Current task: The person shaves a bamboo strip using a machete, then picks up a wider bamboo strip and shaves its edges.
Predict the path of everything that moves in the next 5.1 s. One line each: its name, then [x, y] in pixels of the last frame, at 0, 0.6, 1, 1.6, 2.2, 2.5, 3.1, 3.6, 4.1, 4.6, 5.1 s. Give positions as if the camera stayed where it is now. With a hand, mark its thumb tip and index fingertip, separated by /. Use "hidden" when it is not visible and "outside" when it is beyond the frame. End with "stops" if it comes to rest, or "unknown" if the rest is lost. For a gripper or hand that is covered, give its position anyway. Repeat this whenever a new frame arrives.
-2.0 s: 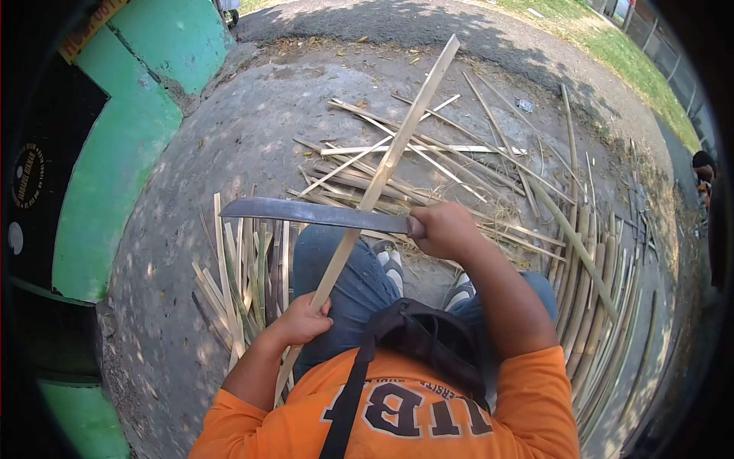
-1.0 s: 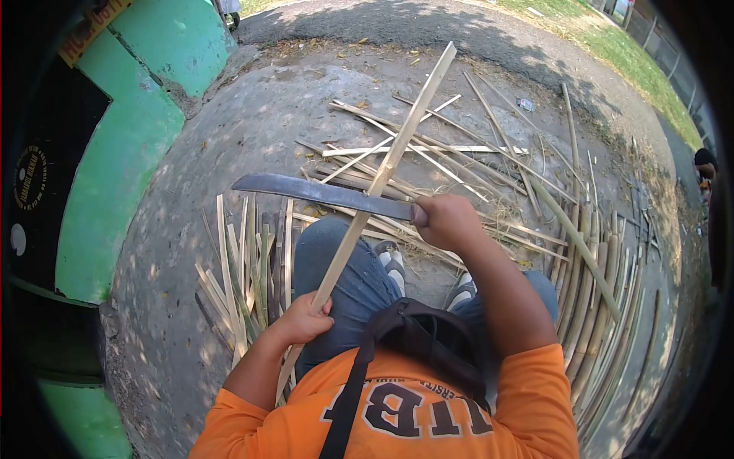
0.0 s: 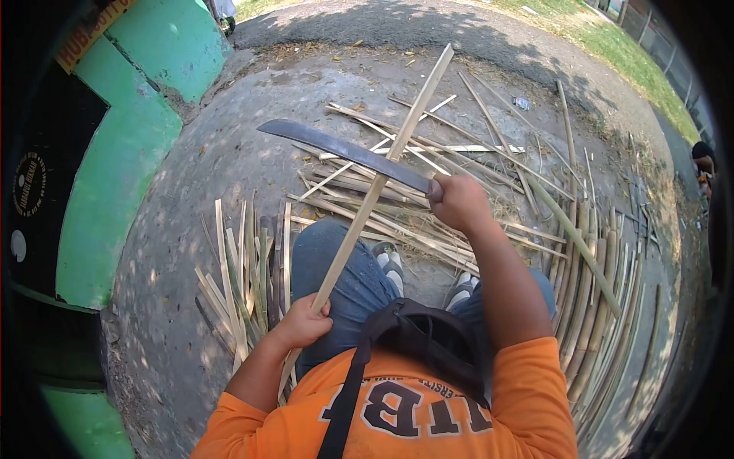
machete: [362, 157] [370, 146] [343, 216] [454, 96] [525, 83] [566, 111] [522, 76] [534, 92] [533, 93] [534, 97] [556, 100]
long bamboo strip: [366, 210] [370, 208] [370, 203] [386, 203] [392, 177] [389, 175] [418, 189] [424, 190] [430, 194] stops
right hand: [434, 196]/[435, 193] [439, 187]/[442, 187] [422, 224]/[423, 218] [467, 178]/[477, 182] [499, 159]/[505, 176] [514, 149]/[517, 160] [493, 147]/[497, 140] [502, 147]/[507, 138] [506, 149]/[512, 138] [511, 147]/[515, 152] [517, 147]/[518, 153]

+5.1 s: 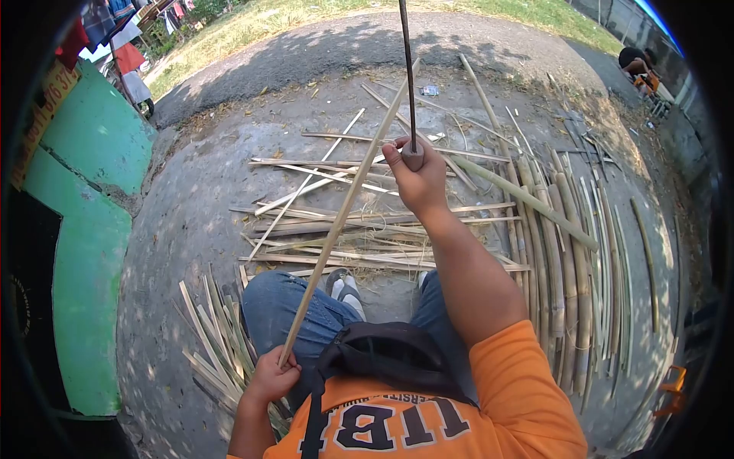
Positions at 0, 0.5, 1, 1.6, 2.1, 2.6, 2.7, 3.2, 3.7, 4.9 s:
machete: [411, 83] [402, 83] [411, 81] [407, 84] [447, 79] [511, 78] [499, 72] [278, 171] [306, 151] [286, 185]
long bamboo strip: [341, 218] [339, 219] [339, 219] [343, 221] [349, 224] [309, 205] [303, 204] [291, 209] [285, 211] [301, 218]
left hand: [299, 367]/[292, 366] [298, 368]/[292, 366] [299, 367]/[292, 366] [299, 367]/[292, 366] [298, 368]/[292, 367] [289, 369]/[280, 365] [288, 367]/[278, 363] [280, 348]/[270, 351] [274, 344]/[262, 350] [299, 371]/[281, 368]
right hand: [385, 147]/[393, 151] [382, 149]/[389, 150] [386, 146]/[390, 142] [382, 149]/[389, 151] [397, 141]/[399, 146] [456, 116]/[457, 127] [456, 116]/[457, 128] [369, 196]/[379, 190] [381, 183]/[387, 181] [366, 203]/[376, 198]

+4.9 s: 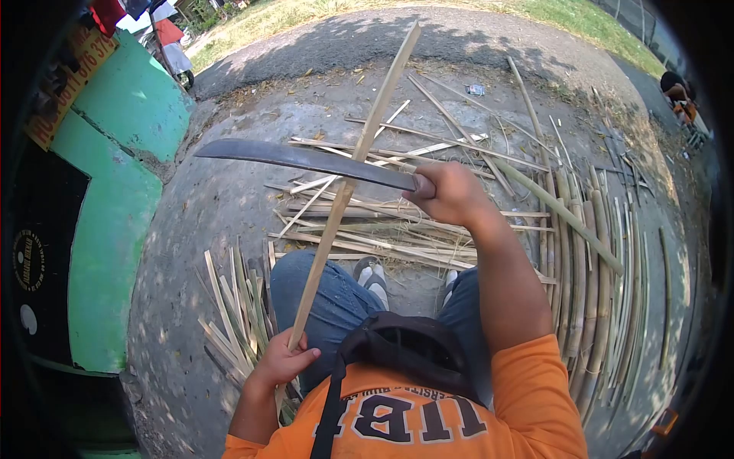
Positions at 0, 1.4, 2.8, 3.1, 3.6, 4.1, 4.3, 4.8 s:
machete: [333, 165] [379, 101] [490, 79] [531, 75] [377, 85] [309, 184] [297, 210] [304, 233]
long bamboo strip: [342, 201] [332, 189] [362, 203] [335, 201] [331, 192] [312, 198] [313, 199] [317, 205]
left hand: [318, 353]/[301, 348] [298, 334]/[282, 336] [313, 340]/[296, 337] [306, 343]/[289, 342] [312, 355]/[294, 348] [311, 363]/[295, 357] [311, 364]/[294, 357] [313, 355]/[298, 350]
right hand: [412, 193]/[423, 189] [383, 193]/[385, 190] [430, 150]/[432, 158] [466, 129]/[466, 136] [411, 178]/[421, 175] [375, 245]/[396, 240] [375, 255]/[392, 242] [388, 228]/[390, 217]

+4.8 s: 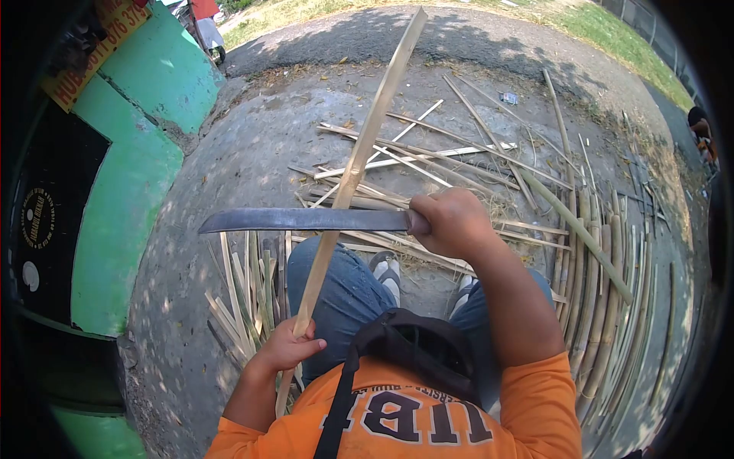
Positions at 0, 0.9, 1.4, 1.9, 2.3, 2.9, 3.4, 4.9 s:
machete: [333, 219] [321, 212] [332, 195] [337, 194] [340, 215] [351, 211] [342, 220] [337, 201]
long bamboo strip: [346, 193] [348, 189] [358, 205] [357, 201] [363, 194] [369, 240] [372, 234] [368, 231]
left hand: [323, 344]/[308, 337] [322, 343]/[312, 337] [325, 349]/[315, 342] [316, 339]/[308, 337] [304, 345]/[297, 346] [306, 371]/[300, 369] stops
right hand: [419, 225]/[422, 214] [408, 227]/[412, 217] [415, 216]/[418, 207] [424, 204]/[427, 202] [434, 208]/[438, 203] [431, 214]/[433, 209] [418, 218]/[422, 215] [415, 211]/[419, 209]

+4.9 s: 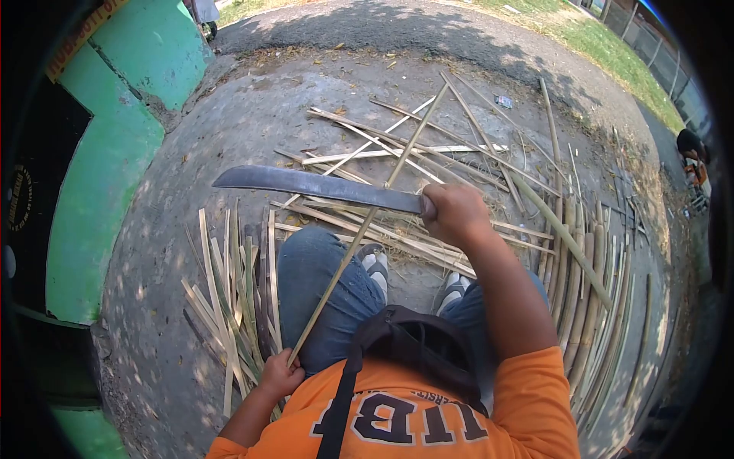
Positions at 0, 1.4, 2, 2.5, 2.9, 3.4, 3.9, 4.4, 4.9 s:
machete: [344, 190] [341, 252] [336, 267] [349, 186] [378, 139] [343, 261] [345, 203] [397, 114] [358, 202]
right hand: [427, 207]/[431, 206] [418, 240]/[418, 233] [410, 246]/[409, 241] [433, 209]/[434, 204] [450, 178]/[455, 180] [417, 236]/[416, 233] [428, 212]/[432, 209] [461, 168]/[463, 167] [439, 202]/[442, 200]

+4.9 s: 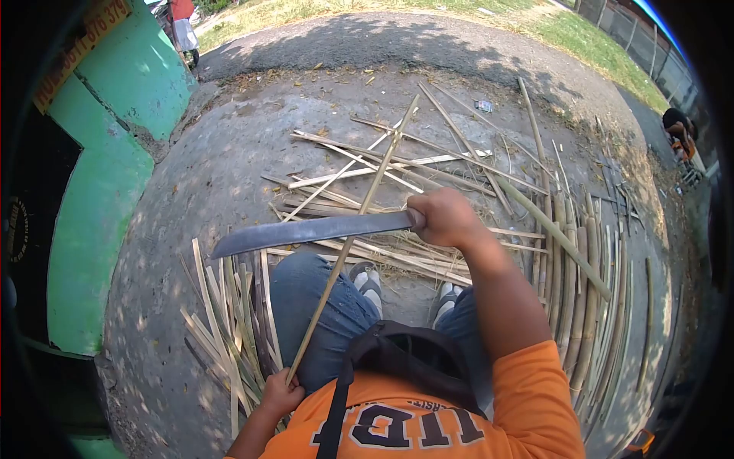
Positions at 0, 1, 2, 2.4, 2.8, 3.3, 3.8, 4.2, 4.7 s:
machete: [338, 226] [353, 163] [336, 268] [373, 131] [334, 235] [333, 217] [372, 136] [330, 251] [343, 187]
right hand: [418, 218]/[420, 216] [430, 199]/[433, 194] [409, 239]/[408, 234] [440, 176]/[444, 178] [412, 217]/[412, 212] [415, 216]/[417, 211] [438, 178]/[441, 177] [403, 220]/[406, 217] [424, 200]/[427, 196]

